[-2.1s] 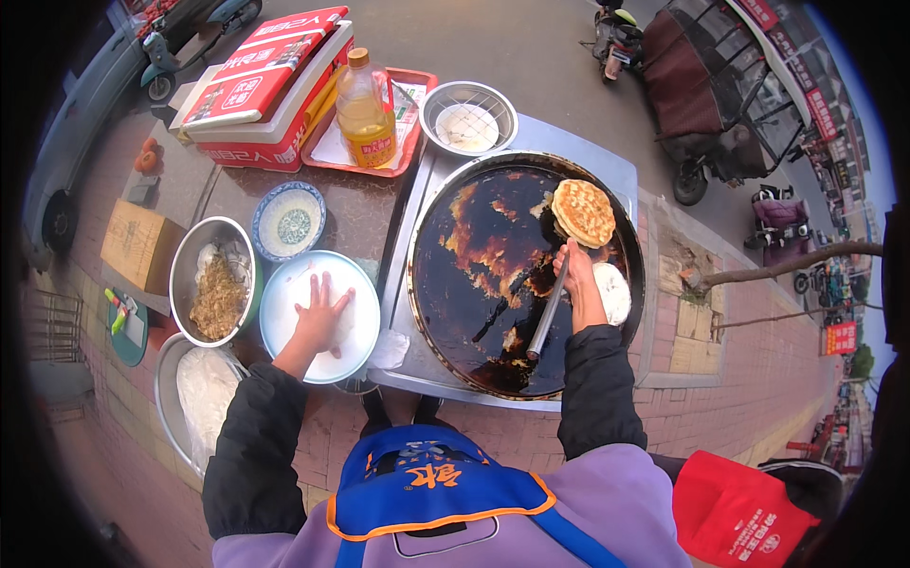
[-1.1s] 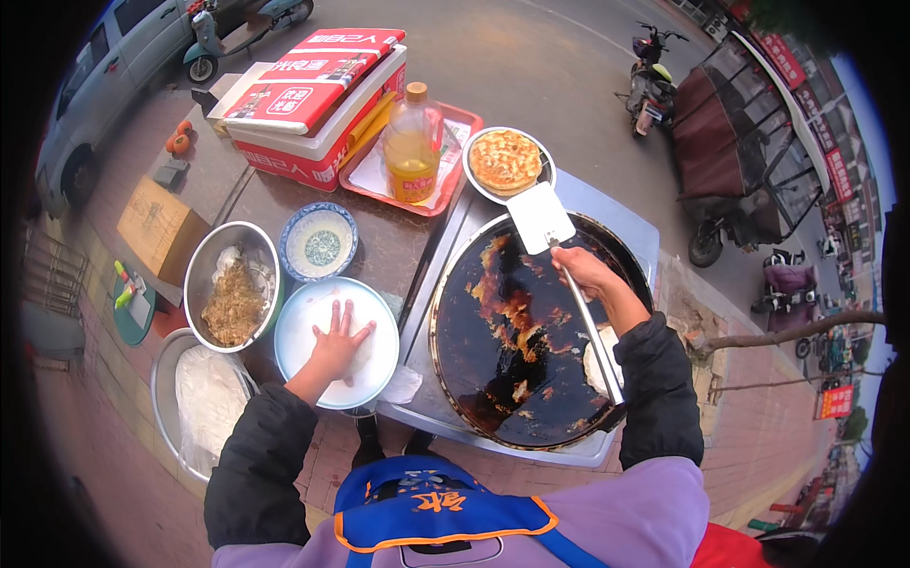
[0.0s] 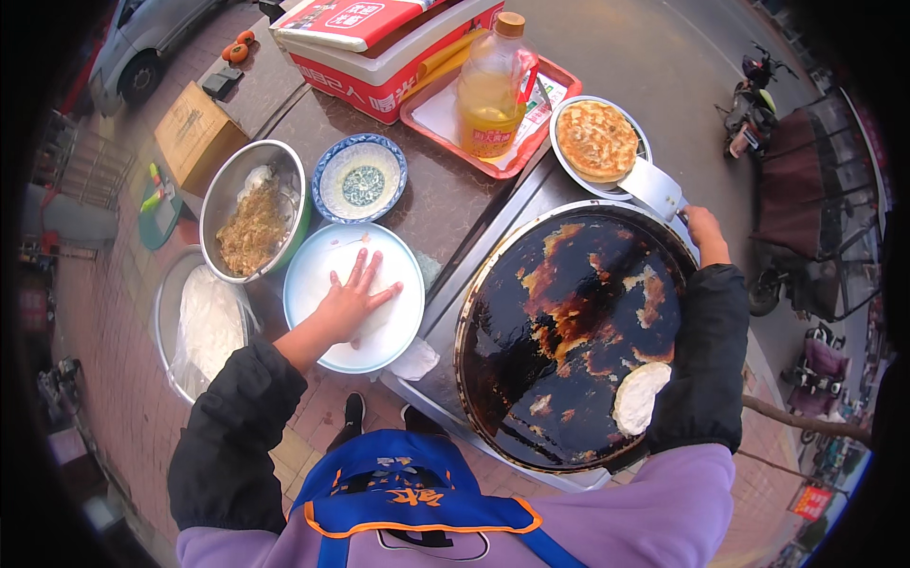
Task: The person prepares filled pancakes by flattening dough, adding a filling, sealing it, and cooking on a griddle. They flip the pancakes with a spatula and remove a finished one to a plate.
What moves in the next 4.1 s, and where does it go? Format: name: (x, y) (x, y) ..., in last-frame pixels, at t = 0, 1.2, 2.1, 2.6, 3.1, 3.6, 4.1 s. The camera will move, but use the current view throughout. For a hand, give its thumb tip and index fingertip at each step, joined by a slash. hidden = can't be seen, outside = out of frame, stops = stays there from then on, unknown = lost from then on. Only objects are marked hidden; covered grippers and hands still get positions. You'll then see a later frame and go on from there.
raw filled dough pancake: hidden (379, 298) (368, 294) (366, 294) (380, 299) (358, 302) (353, 303)
left hand: (350, 346)/(402, 287) (358, 310)/(359, 279) (347, 300)/(358, 273) (352, 294)/(363, 267) (357, 309)/(362, 278) (337, 335)/(349, 303) (332, 344)/(354, 314)
right hand: (691, 219)/(686, 215) (391, 264)/(396, 255) (393, 303)/(388, 285) (374, 323)/(366, 305) (403, 286)/(403, 277) (375, 286)/(374, 275) (366, 336)/(357, 319)

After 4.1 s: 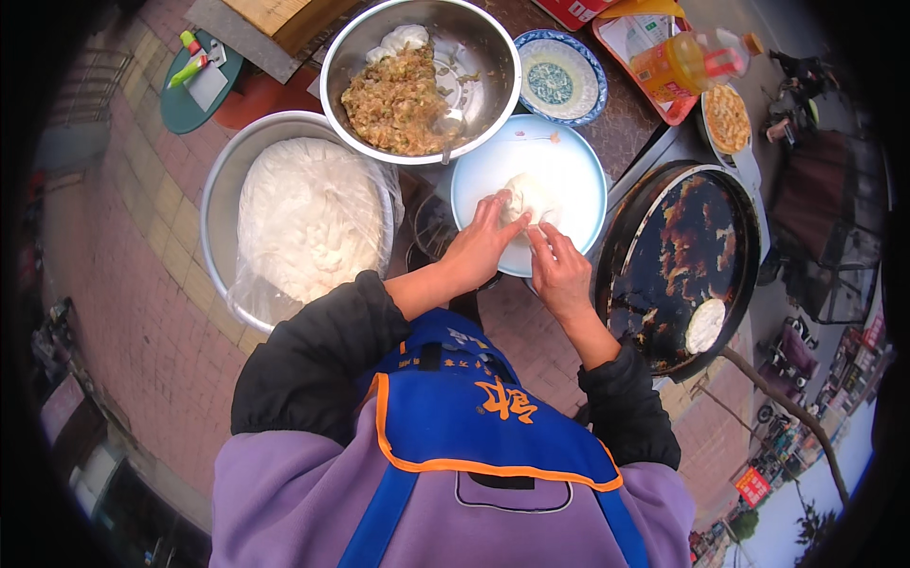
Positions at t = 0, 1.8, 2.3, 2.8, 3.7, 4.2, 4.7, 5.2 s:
left hand: (489, 244)/(527, 215) (512, 207)/(523, 157) (504, 243)/(528, 196) (505, 229)/(541, 206) (523, 200)/(525, 157) (516, 213)/(511, 168) (522, 220)/(526, 168) (513, 228)/(530, 184)
right hand: (542, 239)/(539, 222) (565, 202)/(575, 174) (550, 213)/(552, 198) (533, 241)/(531, 224) (571, 207)/(584, 185) (498, 211)/(508, 171) (535, 215)/(559, 175) (548, 206)/(554, 195)

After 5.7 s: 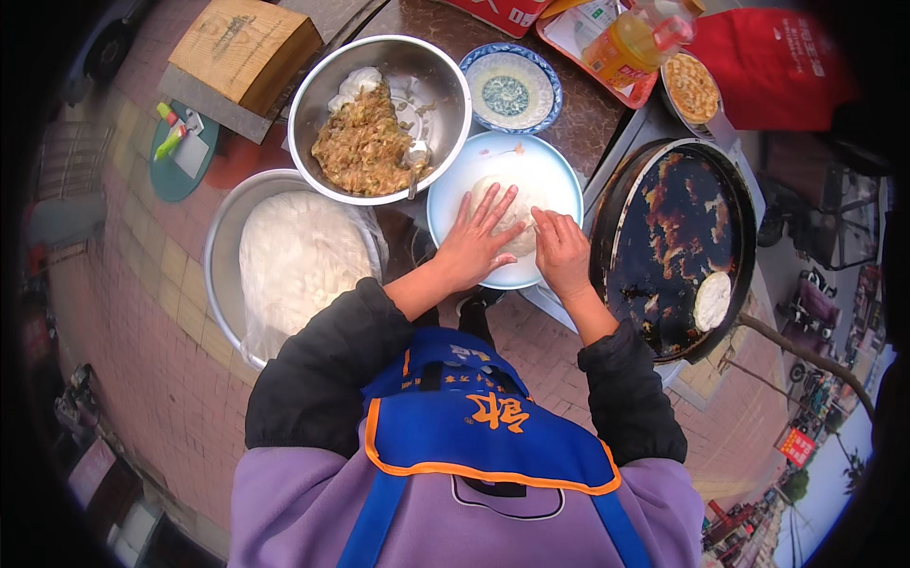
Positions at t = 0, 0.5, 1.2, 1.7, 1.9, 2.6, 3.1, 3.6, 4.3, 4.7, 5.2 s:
raw filled dough pancake: (512, 213) (514, 209) (503, 207) (497, 220) (501, 214) (486, 211) (503, 216) (503, 202) (514, 191) (659, 203) (683, 336)
left hand: (510, 257)/(524, 218) (485, 232)/(479, 178) (482, 231)/(486, 185) (494, 228)/(505, 176) (500, 218)/(514, 170) (484, 212)/(489, 169) (504, 220)/(525, 175) (479, 265)/(489, 247) (508, 193)/(503, 186) (652, 190)/(645, 181) (686, 316)/(682, 312)
right hand: (531, 232)/(526, 210) (476, 235)/(467, 197) (496, 208)/(520, 172) (490, 224)/(501, 181) (504, 217)/(524, 175) (474, 220)/(480, 180) (508, 220)/(528, 178) (508, 257)/(508, 252) (520, 196)/(531, 195) (670, 196)/(686, 199) (693, 315)/(703, 313)

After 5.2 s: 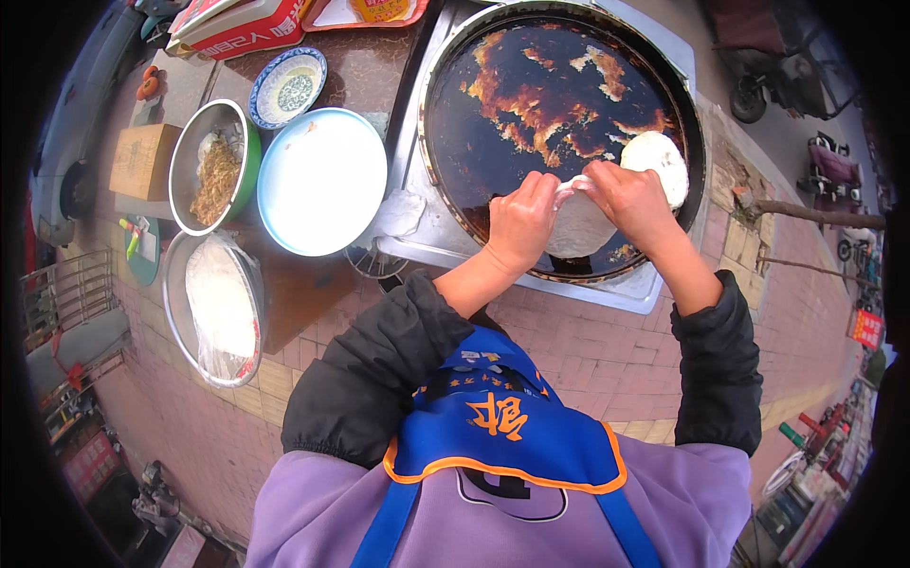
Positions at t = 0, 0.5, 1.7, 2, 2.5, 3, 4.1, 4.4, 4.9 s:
raw filled dough pancake: (576, 222) (542, 194) (543, 180) (546, 176) (540, 175) (534, 180) (527, 159) (532, 161) (537, 163)
left hand: (566, 193)/(552, 190) (510, 203)/(508, 177) (510, 225)/(526, 196) (509, 223)/(528, 193) (495, 219)/(513, 188) (484, 201)/(505, 176) (479, 203)/(501, 176) (480, 197)/(503, 169) (499, 212)/(519, 193)
right hand: (578, 187)/(592, 178) (571, 188)/(575, 172) (550, 167)/(547, 148) (549, 157)/(543, 139) (550, 156)/(540, 141) (548, 151)/(536, 135) (541, 161)/(539, 140) (543, 150)/(539, 130) (551, 187)/(545, 156)

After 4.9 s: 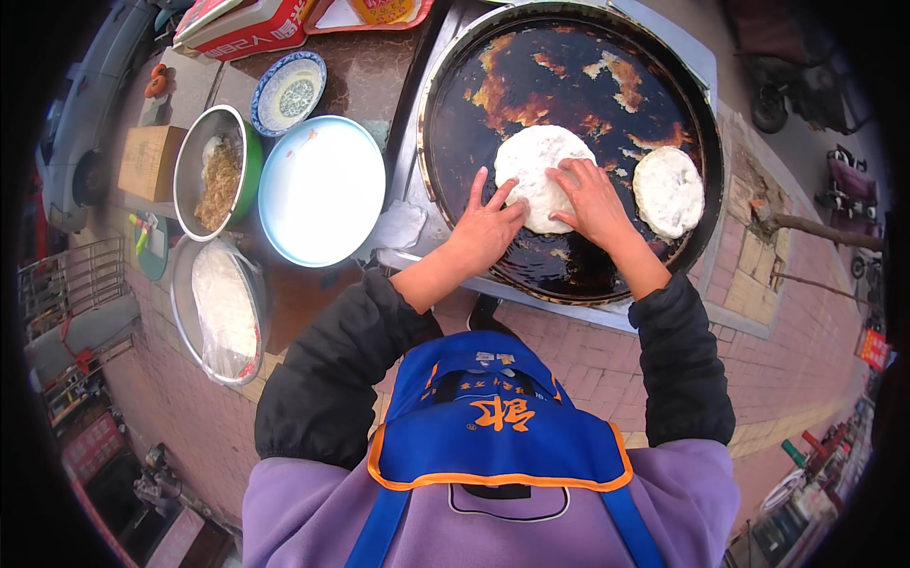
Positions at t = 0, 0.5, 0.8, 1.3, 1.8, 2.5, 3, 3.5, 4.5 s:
raw filled dough pancake: (545, 177) (538, 169) (539, 168) (549, 169) (547, 173) (536, 187) (534, 182) (536, 132) (571, 75)
left hand: (502, 228)/(524, 208) (489, 210)/(508, 182) (486, 197)/(506, 166) (492, 203)/(513, 179) (489, 197)/(508, 173) (478, 203)/(499, 180) (477, 216)/(499, 198) (505, 175)/(521, 156) (339, 223)/(339, 191)
right hand: (558, 203)/(553, 171) (542, 169)/(547, 131) (537, 160)/(538, 129) (539, 150)/(526, 134) (576, 209)/(568, 191) (551, 159)/(538, 145) (556, 218)/(557, 190) (544, 151)/(548, 121) (351, 104)/(357, 123)

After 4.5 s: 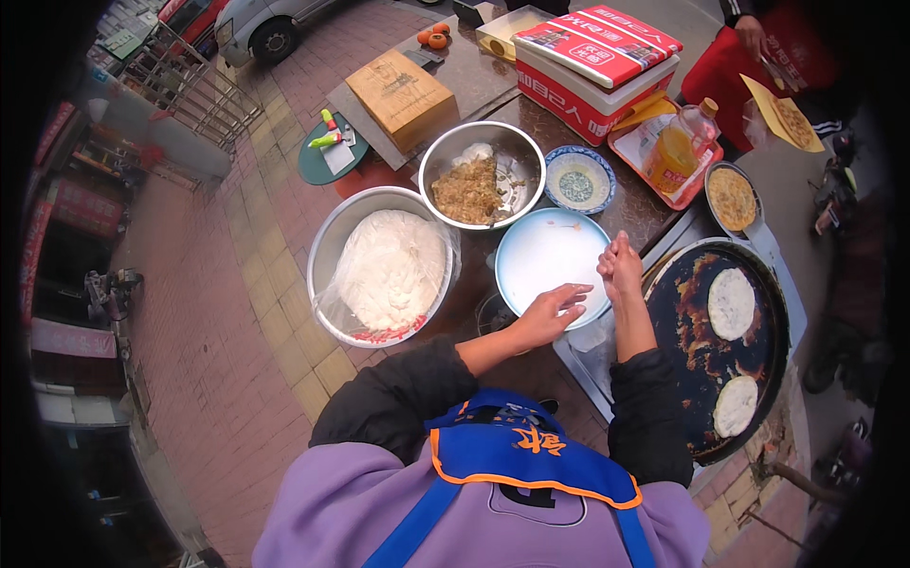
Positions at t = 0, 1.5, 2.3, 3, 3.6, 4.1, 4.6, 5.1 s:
small lump of raw dough: hidden hidden hidden (414, 282) (406, 273) (397, 264) (518, 285) (520, 302)
clear plastic dough cover: (387, 273) (392, 276) (386, 271) (364, 271) (397, 267) (386, 271) stops
left hand: (579, 309)/(589, 287) (382, 296)/(386, 288) (379, 306)/(377, 289) (415, 292)/(417, 276) (391, 305)/(391, 282) (401, 243)/(426, 239) (481, 246)/(523, 258) (484, 265)/(524, 275)
right hand: (619, 232)/(614, 247) (574, 258)/(568, 252) (425, 319)/(413, 309) (415, 283)/(403, 241) (408, 288)/(404, 276) (378, 274)/(398, 239) (746, 229)/(750, 232) (748, 211)/(752, 212)

